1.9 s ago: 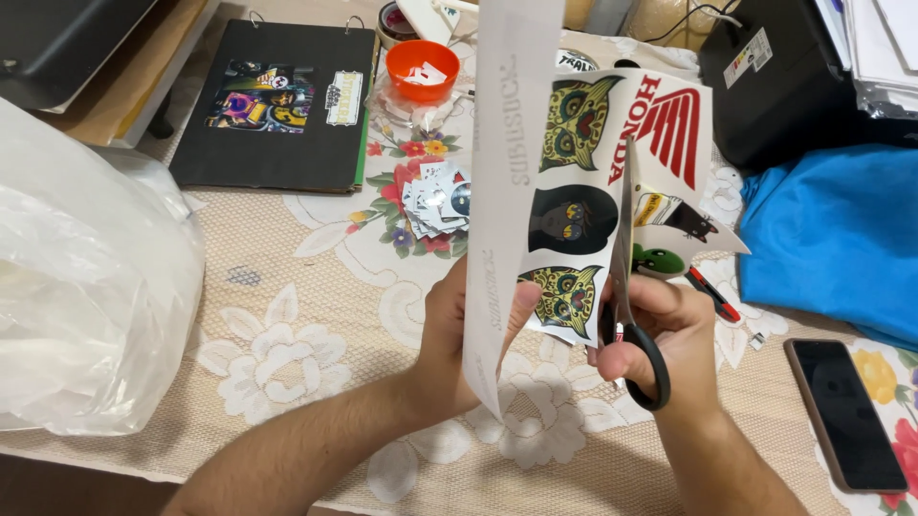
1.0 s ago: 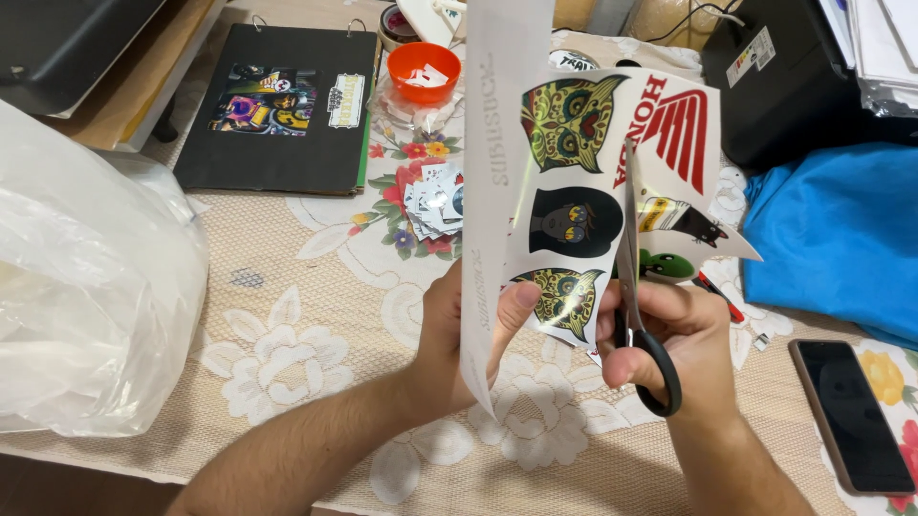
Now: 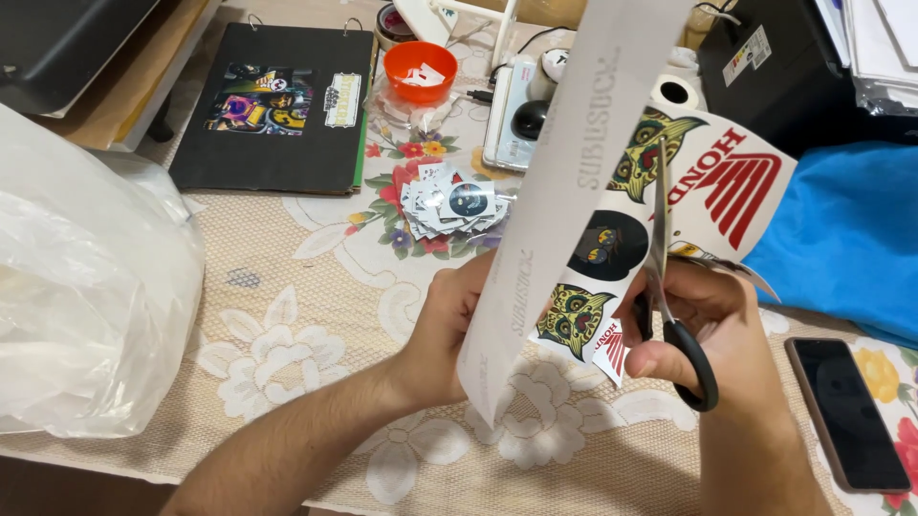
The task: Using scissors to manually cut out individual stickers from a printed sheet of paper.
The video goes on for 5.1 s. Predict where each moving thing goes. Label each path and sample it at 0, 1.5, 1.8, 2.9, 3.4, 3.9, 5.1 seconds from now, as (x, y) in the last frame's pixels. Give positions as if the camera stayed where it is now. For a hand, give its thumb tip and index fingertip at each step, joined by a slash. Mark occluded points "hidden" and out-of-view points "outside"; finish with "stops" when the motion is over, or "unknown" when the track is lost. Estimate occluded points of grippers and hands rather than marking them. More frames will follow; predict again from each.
black-handled scissors: (658, 294) (670, 306) (673, 310) (668, 308) (661, 358) (658, 285) (664, 339)
printed sticker sheet: (588, 201) (607, 206) (608, 206) (607, 200) (591, 206) (599, 177) (604, 203)
left hand: (544, 344)/(499, 335) (538, 321)/(547, 264) (535, 321)/(548, 272) (547, 340)/(551, 297) (565, 321)/(580, 322) (429, 316)/(447, 201) (473, 253)/(454, 249)
right hand: (632, 365)/(622, 323) (646, 367)/(639, 332) (651, 374)/(640, 330) (620, 338)/(614, 309) (584, 326)/(594, 280) (601, 299)/(603, 284) (600, 312)/(603, 305)

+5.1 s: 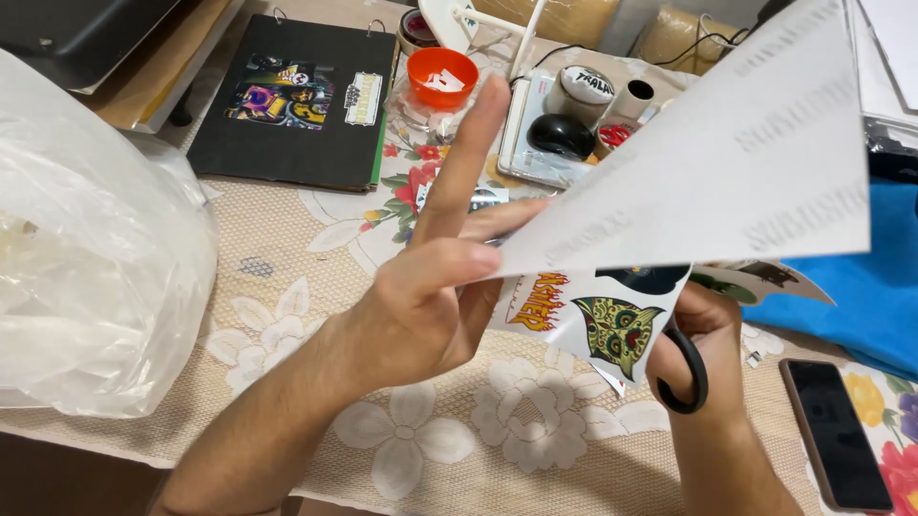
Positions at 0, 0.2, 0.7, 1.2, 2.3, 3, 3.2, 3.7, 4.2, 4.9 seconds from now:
black-handled scissors: (680, 351) (681, 352) (680, 348) (680, 356) (702, 196) (676, 363) (667, 356) (721, 264) (750, 280) (700, 293)
printed sticker sheet: (660, 215) (659, 216) (591, 205) (589, 207) (583, 200) (588, 210) (587, 206) (582, 182) (673, 213) (648, 179)
left hand: (521, 254)/(517, 248) (538, 310)/(545, 175) (531, 251)/(544, 151) (515, 262)/(523, 138) (537, 268)/(517, 127) (547, 272)/(525, 136) (547, 269)/(525, 134) (498, 243)/(559, 196) (507, 241)/(540, 228) (545, 276)/(543, 167)
right hand: (619, 322)/(621, 316) (623, 325)/(623, 332) (608, 320)/(614, 305) (620, 325)/(625, 283) (583, 309)/(591, 288) (609, 304)/(628, 273) (605, 309)/(624, 279) (669, 288)/(665, 278) (684, 276)/(713, 280) (641, 304)/(664, 304)

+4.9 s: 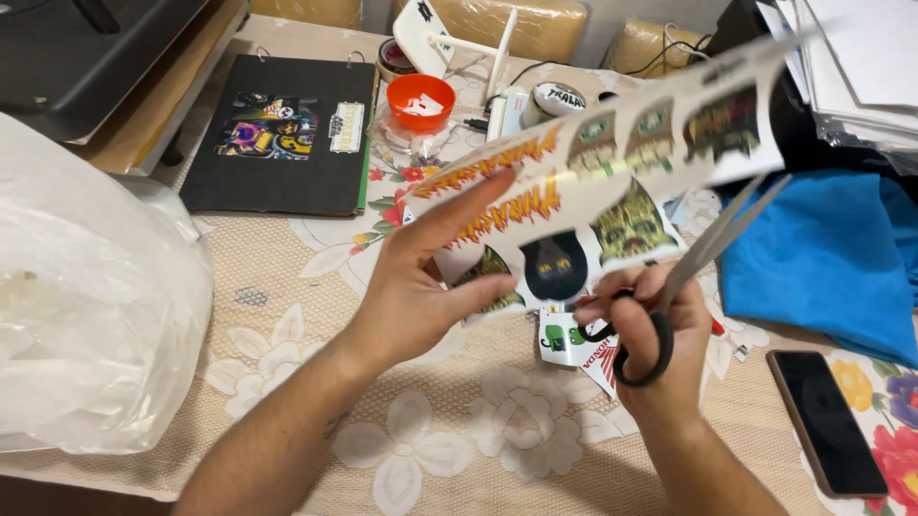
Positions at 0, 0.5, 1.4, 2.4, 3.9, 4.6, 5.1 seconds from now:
black-handled scissors: (668, 290) (587, 334) (606, 335) (608, 339) (636, 333) (652, 392) (672, 404)
printed sticker sheet: (602, 186) (608, 197) (621, 198) (605, 205) (620, 243) (639, 262) (645, 272)
left hand: (516, 283)/(506, 182) (507, 279)/(502, 204) (521, 299)/(516, 203) (504, 297)/(497, 171) (516, 330)/(527, 194) (525, 340)/(553, 221) (528, 354)/(554, 221)
right hand: (614, 304)/(637, 302) (538, 351)/(562, 360) (560, 352)/(587, 370) (561, 367)/(589, 377) (582, 360)/(593, 359) (590, 374)/(587, 341) (596, 394)/(593, 372)

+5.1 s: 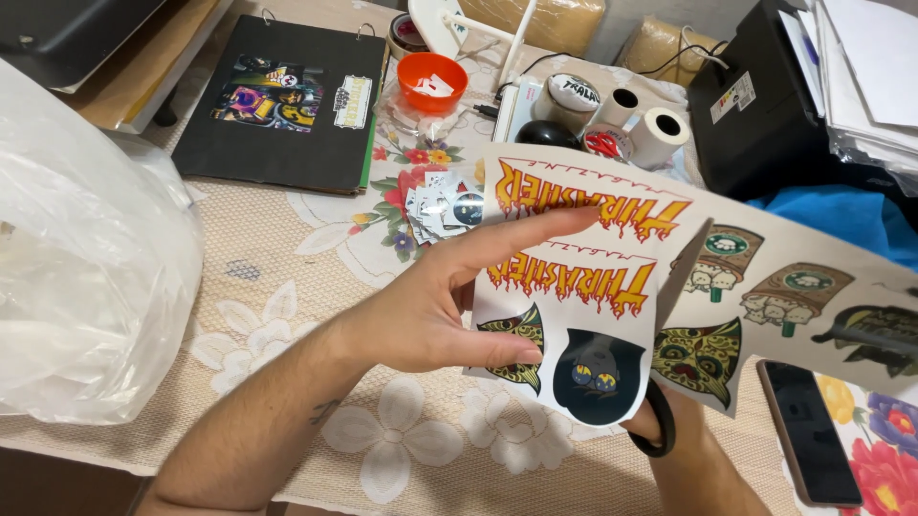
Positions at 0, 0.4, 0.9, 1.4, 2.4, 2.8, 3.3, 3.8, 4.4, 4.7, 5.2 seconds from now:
black-handled scissors: (660, 409) (651, 413) (642, 426) (632, 421) (600, 403) (587, 398) (604, 338) (573, 362) (694, 310) (700, 307) (566, 393)
printed sticker sheet: (674, 280) (682, 287) (686, 286) (696, 293) (621, 347) (608, 340) (542, 195) (554, 182) (606, 272) (589, 280) (583, 279)
Thrasher sticker piece: hidden hidden hidden hidden hidden hidden (521, 319) (498, 347) stops
left hand: (542, 355)/(579, 218) (547, 355)/(592, 228) (561, 361)/(593, 223) (562, 371)/(594, 231) (523, 347)/(599, 320) (519, 344)/(591, 306) (483, 267)/(514, 194) (506, 245)/(533, 204) (507, 273)/(554, 264) (522, 261)/(542, 242) (540, 298)/(560, 240)
right hand: (585, 393)/(584, 371) (579, 395)/(577, 375) (573, 388)/(571, 372) (561, 392)/(561, 378) (549, 396)/(557, 384) (547, 409)/(559, 400) (567, 358)/(581, 355) (526, 380)/(554, 373) (635, 331)/(639, 318) (637, 298)/(665, 302) (520, 404)/(528, 399)

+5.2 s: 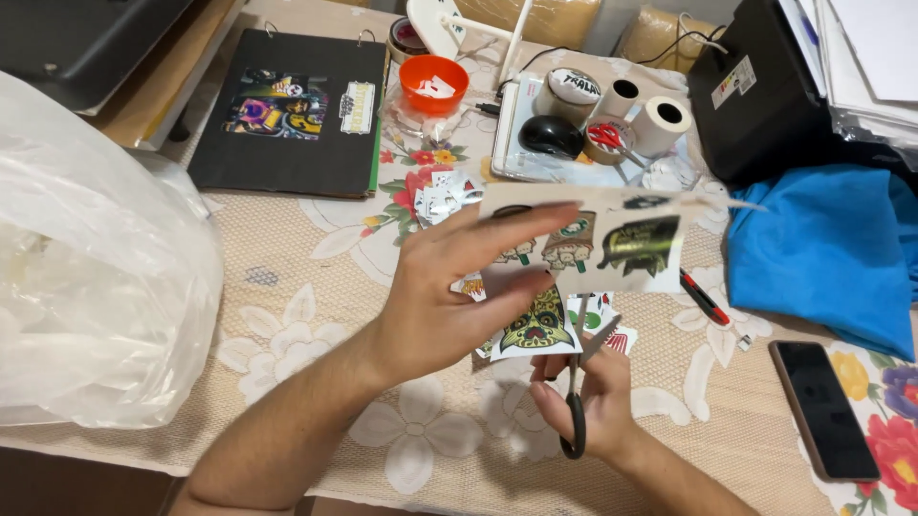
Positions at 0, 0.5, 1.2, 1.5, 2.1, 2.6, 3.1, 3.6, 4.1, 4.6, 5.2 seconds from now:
black-handled scissors: (578, 367) (587, 348) (592, 336) (604, 338) (607, 334) (616, 332) (617, 327) (620, 325) (626, 335) (617, 390) (603, 386)
printed sticker sheet: (588, 251) (602, 265) (605, 254) (615, 264) (620, 265) (613, 271) (610, 267) (617, 266) (624, 282) (582, 342) (577, 356)
left hand: (548, 272)/(564, 215) (558, 284)/(580, 238) (560, 287)/(570, 220) (565, 299)/(581, 226) (562, 297)/(581, 222) (557, 302)/(581, 234) (556, 298)/(582, 229) (557, 307)/(580, 220) (575, 320)/(596, 237) (541, 308)/(579, 303) (524, 325)/(592, 315)
right hand: (534, 380)/(542, 375) (540, 358)/(569, 368) (552, 363)/(578, 367) (554, 366)/(566, 339) (577, 336)/(579, 304) (569, 349)/(600, 337) (573, 352)/(600, 302) (575, 355)/(578, 300) (568, 353)/(584, 279) (576, 386)/(578, 301) (579, 409)/(568, 345)

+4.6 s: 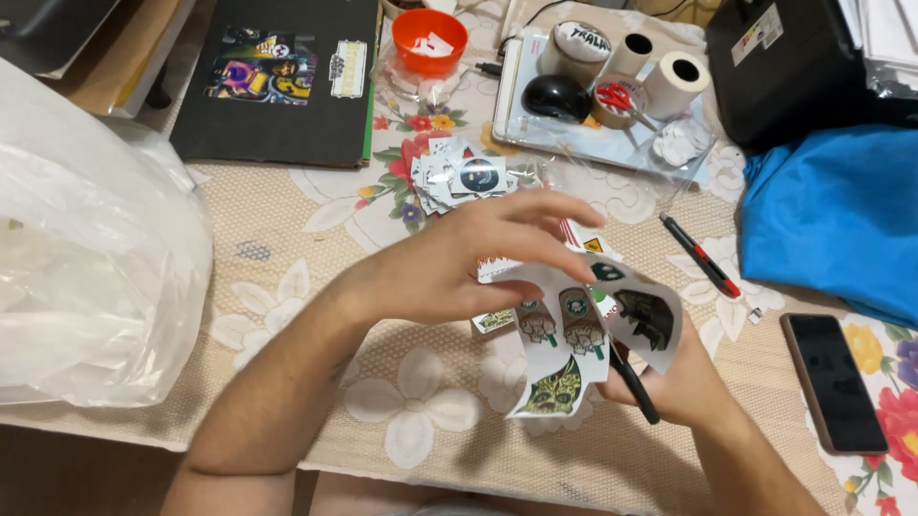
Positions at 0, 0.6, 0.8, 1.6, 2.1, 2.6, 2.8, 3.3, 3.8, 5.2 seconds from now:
black-handled scissors: (625, 370) (610, 364) (602, 347) (566, 311) (558, 299) (564, 288) (575, 292) (571, 340) (665, 322) (580, 314)
printed sticker sheet: (591, 322) (584, 336) (586, 331) (582, 218) (581, 212) (591, 214) (596, 221) (571, 273) (566, 214) (567, 235)
left hand: (548, 286)/(589, 281) (529, 303)/(602, 293) (528, 299)/(603, 282) (538, 216)/(497, 171) (539, 218)/(501, 176) (547, 225)/(511, 183) (556, 239)/(524, 193) (525, 282)/(569, 256) (542, 237)/(562, 209) (468, 295)/(446, 296)
right hand: (582, 365)/(586, 277) (585, 388)/(574, 323) (577, 384)/(583, 345) (522, 339)/(548, 341) (512, 309)/(536, 315) (518, 303)/(546, 323) (528, 315)/(553, 334) (552, 376)/(567, 372) (626, 364)/(642, 356) (537, 340)/(556, 338)

